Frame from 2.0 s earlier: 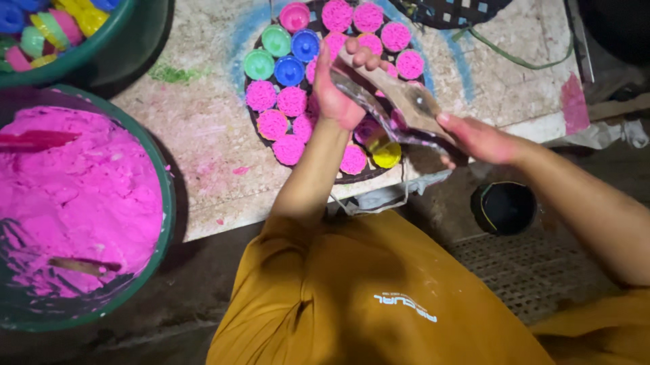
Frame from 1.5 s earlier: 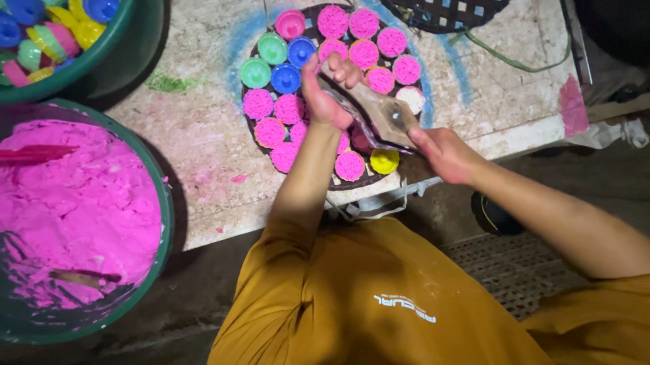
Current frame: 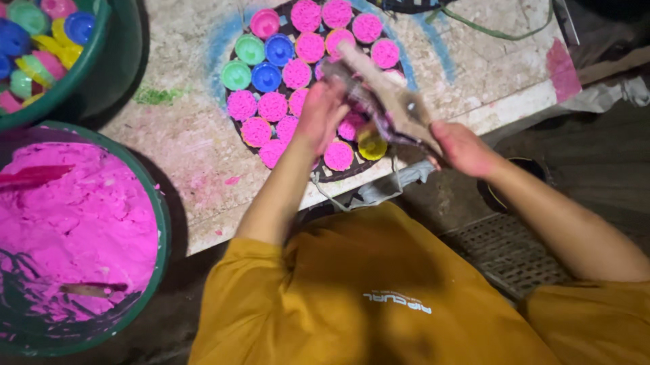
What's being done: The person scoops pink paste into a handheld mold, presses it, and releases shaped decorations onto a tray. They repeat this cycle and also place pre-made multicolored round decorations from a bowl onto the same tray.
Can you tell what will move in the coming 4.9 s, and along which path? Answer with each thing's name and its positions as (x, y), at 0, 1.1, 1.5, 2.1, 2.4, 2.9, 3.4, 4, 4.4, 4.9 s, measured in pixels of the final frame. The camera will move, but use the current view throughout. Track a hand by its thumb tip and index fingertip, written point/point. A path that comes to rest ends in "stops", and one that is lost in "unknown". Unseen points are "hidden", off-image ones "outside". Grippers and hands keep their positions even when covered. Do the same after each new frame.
wooden hand press with brass nozzle: (394, 109) (390, 122) (390, 109) (417, 87) (347, 246) outside outside outside outside outside
wooden-handled spreading knife: (81, 289) (81, 289) (81, 289) (81, 289) (81, 289) (81, 289) (36, 279) outside (57, 240) (107, 269)
left hand: (346, 83)/(350, 73) (334, 68)/(339, 83) (311, 61)/(355, 59) (352, 160)/(348, 112) (378, 233)/(380, 221) (312, 360)/(326, 331) outside outside outside outside
right hand: (437, 123)/(433, 155) (422, 137)/(428, 147) (424, 127)/(432, 137) (447, 120)/(445, 132) (434, 267)/(434, 219) outside/(394, 338) outside outside/(12, 255) (58, 256)/(41, 247) (88, 301)/(78, 294)

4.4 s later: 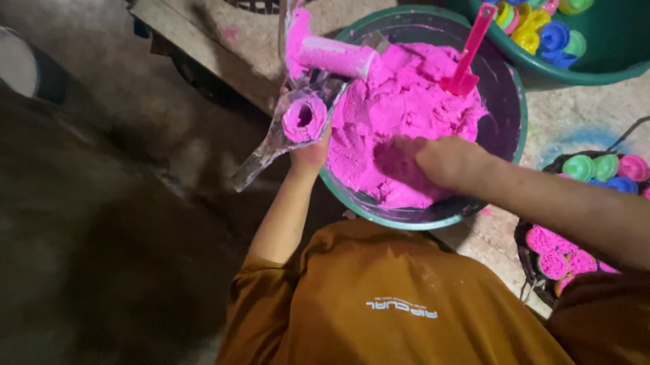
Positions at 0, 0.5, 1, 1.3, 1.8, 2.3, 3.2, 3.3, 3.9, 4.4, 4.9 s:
wooden hand press with brass nozzle: (302, 101) (318, 98) (372, 124) (350, 117) (344, 109) (368, 117) (354, 79) (363, 71) (520, 162) outside outside
wooden-handled spreading knife: (401, 147) (430, 207) (417, 133) (436, 152) (423, 143) (387, 135) (413, 101) (402, 109) (364, 162) stops
left hand: (331, 116)/(323, 104) (342, 112)/(320, 85) (374, 125)/(375, 88) (363, 139)/(358, 105) (359, 127)/(352, 90) (371, 134)/(376, 82) (374, 85)/(334, 30) (374, 69)/(320, 13) (458, 209)/(469, 211) outside outside
right hand: (423, 167)/(408, 146) (448, 226)/(426, 208) (451, 155)/(439, 142) (507, 191)/(481, 146) (480, 175)/(458, 143) (406, 151)/(405, 131) (443, 136)/(438, 106) (428, 134)/(425, 105) outside outside outside

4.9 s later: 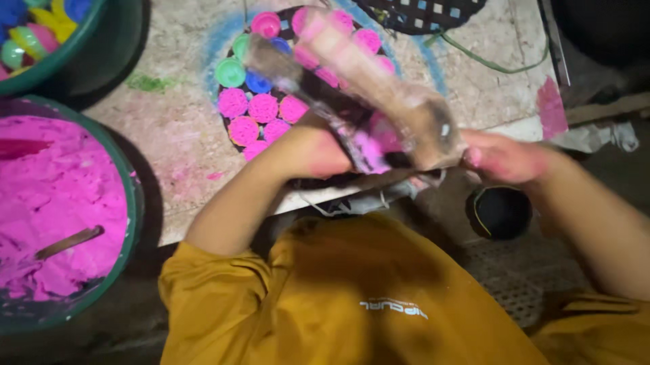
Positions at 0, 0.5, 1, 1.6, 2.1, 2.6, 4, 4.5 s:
wooden hand press with brass nozzle: (381, 127) (400, 143) (389, 146) (402, 132) (412, 138) (455, 170) (450, 178) (452, 177)
left hand: (387, 164)/(390, 99) (328, 74)/(348, 83) (326, 80)/(343, 89) (342, 58)/(366, 67) (357, 149)/(354, 123) (345, 180)/(346, 168) (358, 184)/(363, 177) (340, 179)/(353, 167)
right hand: (462, 156)/(414, 158) (447, 169)/(439, 202) (431, 172)/(427, 201) (442, 162)/(430, 176) (448, 173)/(424, 179) (478, 212)/(434, 191) (472, 222)/(431, 206) (473, 220)/(429, 215)

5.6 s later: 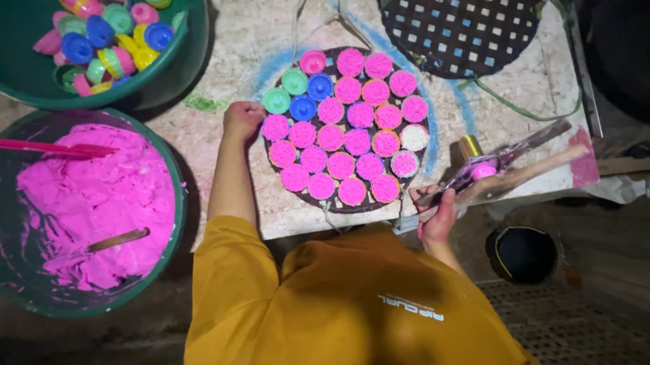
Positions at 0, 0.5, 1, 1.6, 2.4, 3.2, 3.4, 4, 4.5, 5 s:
wooden hand press with brass nozzle: (485, 176) (484, 173) (468, 48) (550, 34) (380, 165) (347, 144) (342, 146) (349, 139) (357, 127) (369, 110)
round woven tray of paste-filled cups: (343, 129) (338, 137) (336, 129) (368, 132) stops
left hand: (261, 114)/(261, 112) (253, 126)/(250, 128) (282, 198)/(276, 198) (333, 193)/(332, 188) (286, 124)/(323, 102) (263, 105)/(286, 116) (258, 104)/(282, 117) (268, 96)/(289, 108) (277, 85)/(297, 94) (325, 129)/(322, 116)
right hand: (453, 192)/(438, 190) (448, 188)/(436, 186) (440, 82)/(442, 74) (519, 81)/(509, 69) (420, 170)/(401, 198) (382, 153)/(393, 156) (374, 156)/(386, 165) (381, 146)/(395, 160) (390, 136)/(404, 147) (405, 130)/(401, 135)

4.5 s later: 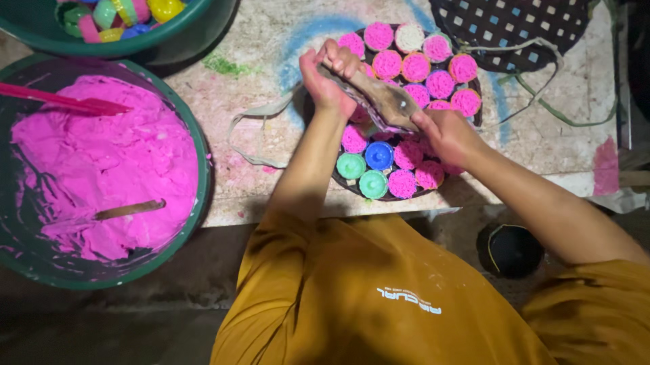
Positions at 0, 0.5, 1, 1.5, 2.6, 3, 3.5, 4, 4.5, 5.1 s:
wooden hand press with brass nozzle: (384, 103) (396, 89) (352, 109) (280, 342) outside outside outside outside outside outside
wooden-handled spreading knife: (114, 213) (114, 213) (114, 213) (114, 213) (57, 206) (36, 182) (113, 222) (41, 221) outside outside
left hand: (311, 47)/(330, 60) (347, 104)/(341, 93) (330, 143)/(326, 103) (255, 314)/(261, 288) outside outside outside outside outside outside
right hand: (414, 118)/(423, 132) (431, 113)/(422, 120) (407, 149)/(396, 119) (310, 352)/(307, 284) (93, 204)/(78, 171) (36, 197)/(47, 182) (116, 235)/(130, 224) (49, 239)/(33, 224) outside outside

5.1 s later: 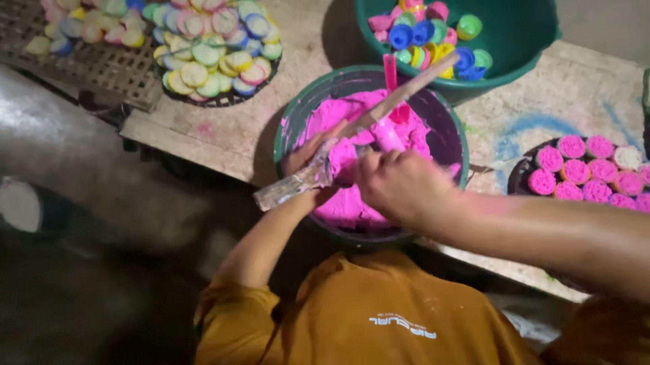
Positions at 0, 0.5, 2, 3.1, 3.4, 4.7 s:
wooden hand press with brass nozzle: (335, 152) (321, 125) (335, 159) (307, 120) (321, 116) outside
wooden-handled spreading knife: (361, 157) (347, 117) (357, 169) (354, 167) (369, 133) (612, 209)
left hand: (341, 162)/(340, 132) (335, 135)/(305, 97) (349, 163)/(340, 128) (325, 121)/(290, 83) (340, 122)/(296, 81) outside
right hand: (382, 175)/(383, 166) (388, 170)/(371, 126) (382, 195)/(370, 177) (374, 184)/(369, 165) (388, 154)/(384, 138) outside

